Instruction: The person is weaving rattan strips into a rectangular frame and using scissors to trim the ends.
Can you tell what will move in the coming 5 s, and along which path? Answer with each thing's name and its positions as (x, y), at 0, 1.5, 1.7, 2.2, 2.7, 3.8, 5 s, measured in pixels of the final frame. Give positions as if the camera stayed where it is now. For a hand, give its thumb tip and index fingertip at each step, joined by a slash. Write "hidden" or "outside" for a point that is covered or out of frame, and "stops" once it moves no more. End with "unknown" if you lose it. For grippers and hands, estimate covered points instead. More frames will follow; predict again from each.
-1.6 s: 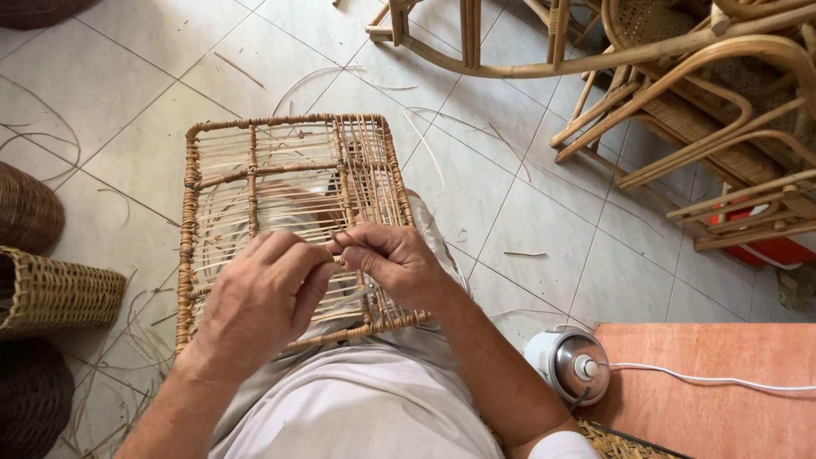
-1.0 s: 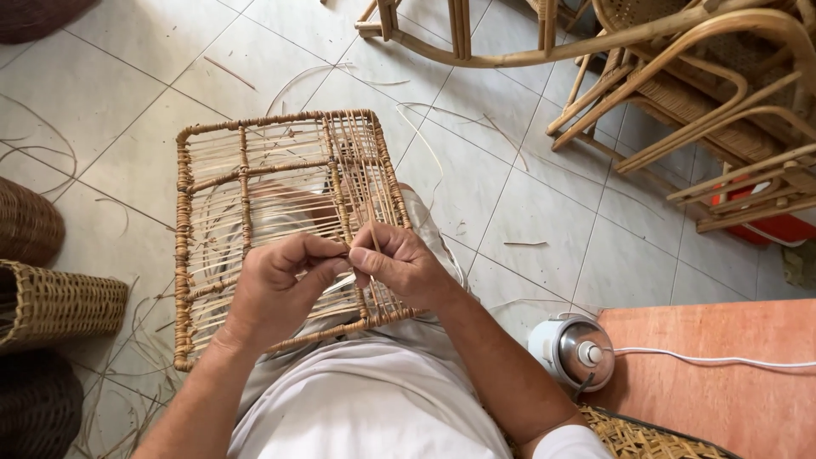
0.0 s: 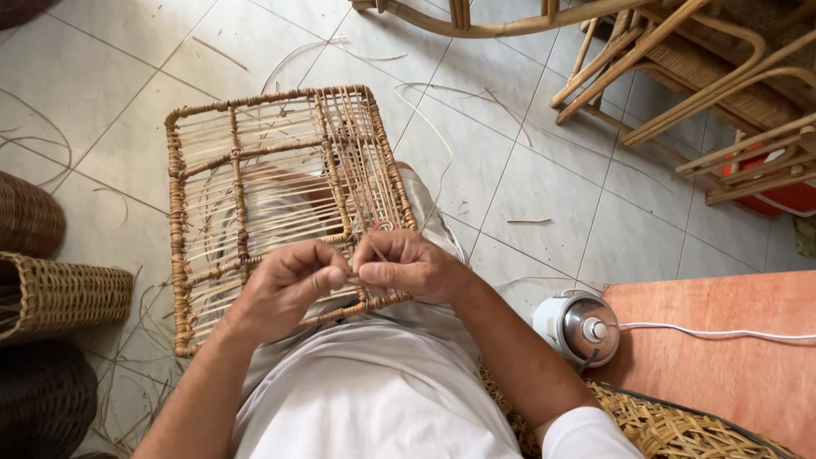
thin pale rattan strip: (353, 274) (340, 265) (349, 268) (435, 257) (492, 202) (394, 256) (364, 331)
left hand: (340, 278)/(345, 280) (323, 283)/(324, 272) (333, 298)/(334, 273) (428, 267)/(439, 253) (391, 184)/(398, 163) (364, 269)/(370, 251) (338, 345)/(369, 323)
right hand: (360, 276)/(362, 285) (352, 272)/(356, 271) (360, 273)/(364, 270) (436, 257)/(431, 258) (591, 166)/(541, 171) (418, 260)/(410, 259) (379, 339)/(371, 331)

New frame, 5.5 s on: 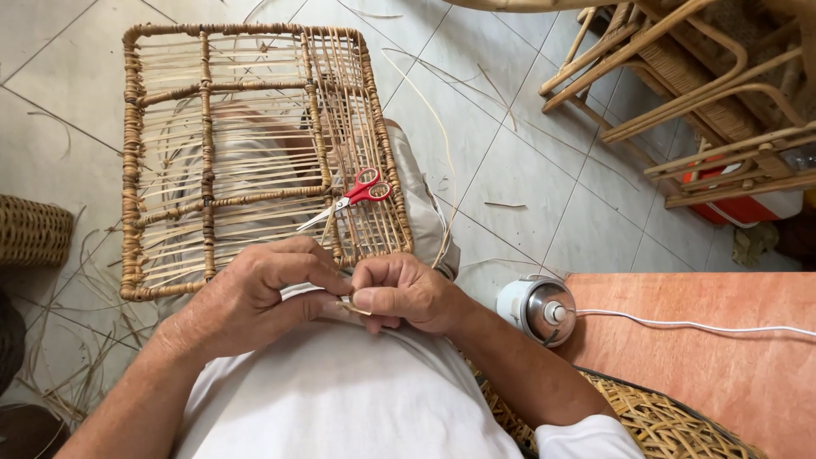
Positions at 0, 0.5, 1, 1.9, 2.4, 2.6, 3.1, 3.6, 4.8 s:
thin pale rattan strip: (352, 305) (353, 300) (339, 282) (321, 290) (306, 274) (304, 276) (281, 276) (274, 280) (344, 241)
left hand: (337, 314)/(345, 296) (332, 305)/(348, 294) (323, 289)/(333, 283) (308, 309)/(311, 305) (277, 327)/(269, 306) (301, 322)/(298, 269) (242, 308)/(261, 276) (233, 314)/(244, 280) (354, 234)/(343, 229)
right hand: (361, 302)/(366, 306) (367, 289)/(359, 301) (346, 289)/(344, 279) (323, 299)/(317, 298) (324, 289)/(315, 289) (321, 290)/(311, 289) (304, 286)/(293, 278) (299, 283)/(298, 281) (350, 260)/(350, 259)

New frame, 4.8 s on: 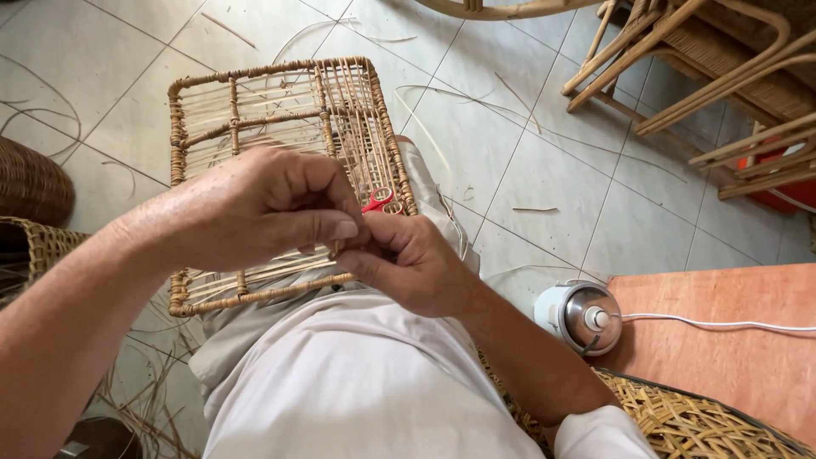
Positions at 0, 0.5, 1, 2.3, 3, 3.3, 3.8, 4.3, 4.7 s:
thin pale rattan strip: (339, 247) (339, 280) (331, 311) (374, 298) (384, 313) (376, 299) (373, 302) (369, 290) (368, 300)
left hand: (348, 240)/(338, 236) (305, 296)/(314, 301) (304, 353)/(309, 342) (362, 314)/(362, 306) (375, 321)/(381, 316) (360, 315)/(369, 306) (351, 322)/(362, 313) (346, 318)/(350, 295) (357, 312)/(351, 306)
right hand: (346, 266)/(345, 265) (326, 283)/(345, 278) (347, 283)/(343, 302) (383, 307)/(385, 304) (398, 316)/(396, 311) (383, 313)/(389, 304) (374, 315)/(373, 301) (385, 295)/(382, 290) (391, 319)/(374, 302)

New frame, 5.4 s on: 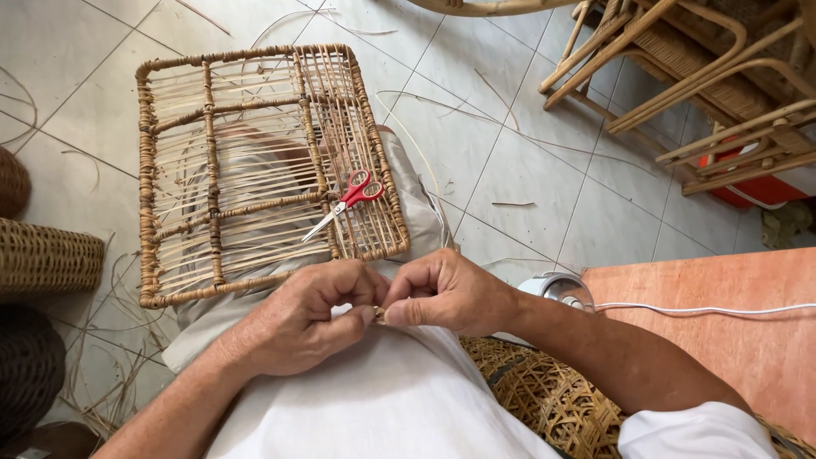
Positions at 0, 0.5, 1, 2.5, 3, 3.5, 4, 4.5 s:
thin pale rattan strip: (379, 312) (376, 270) (360, 172) (365, 220) (378, 222) (375, 250) (419, 229) (357, 242)
left hand: (361, 321)/(360, 322) (357, 289)/(361, 279) (364, 194)/(358, 178) (342, 204)/(355, 199) (341, 229)/(345, 226) (352, 248)/(356, 240) (393, 243)/(398, 239) (334, 248)/(334, 243)
right hand: (395, 320)/(391, 320) (390, 266)/(383, 278) (371, 161)/(372, 178) (383, 238)/(364, 228) (400, 241)/(393, 216) (397, 257)/(390, 256) (441, 246)/(439, 249) (395, 247)/(384, 247)

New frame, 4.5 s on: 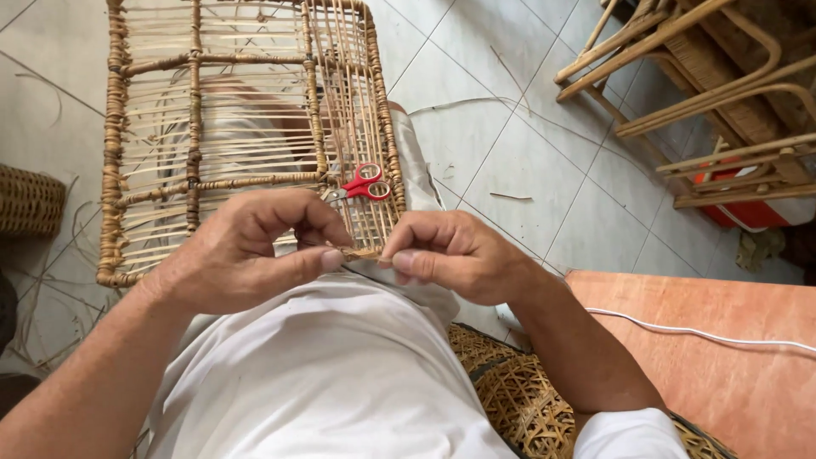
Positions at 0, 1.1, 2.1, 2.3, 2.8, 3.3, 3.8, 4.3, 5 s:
thin pale rattan strip: (362, 255) (346, 272) (347, 269) (346, 273) (361, 295) (364, 268) (376, 284) (363, 281) (353, 305)
left hand: (335, 262)/(336, 255) (322, 281)/(317, 278) (331, 286)/(328, 280) (332, 286)/(320, 291) (322, 294)/(320, 303) (337, 300)/(353, 266) (356, 298)/(357, 289) (343, 290)/(350, 290) (343, 330)/(341, 319)
right hand: (403, 264)/(391, 264) (368, 281)/(358, 273) (348, 283)/(364, 288) (353, 286)/(382, 293) (375, 300)/(392, 315) (396, 286)/(377, 284) (396, 300)/(392, 302) (384, 292)/(385, 301) (378, 316)/(380, 324)

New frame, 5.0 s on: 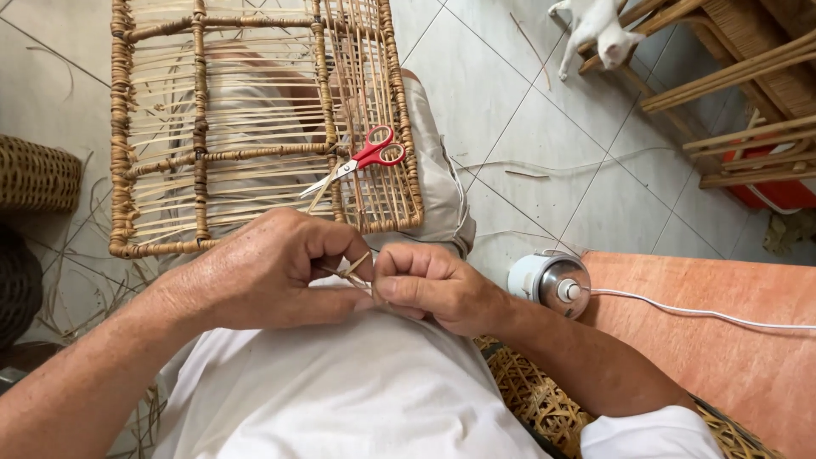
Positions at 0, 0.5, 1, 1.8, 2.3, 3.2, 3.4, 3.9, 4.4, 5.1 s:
thin pale rattan strip: (361, 279) (363, 296) (379, 287) (385, 277) (370, 269) (383, 270) (385, 269) (393, 273) (381, 278) (363, 273)
left hand: (351, 305)/(349, 293) (343, 314)/(335, 313) (352, 296)/(356, 286) (355, 287)/(357, 277) (357, 275)/(355, 281) (365, 267)/(365, 268) (371, 270)/(371, 270) (361, 282)/(354, 280) (364, 283)/(361, 277) (354, 286)/(355, 265)
right hand: (387, 291)/(388, 299) (390, 315)/(396, 323) (413, 294)/(408, 303) (399, 269)/(390, 275) (388, 281)/(389, 280) (391, 278)/(390, 273) (391, 280)/(387, 278) (410, 275)/(399, 274) (389, 288)/(391, 276) (394, 281)/(379, 275)

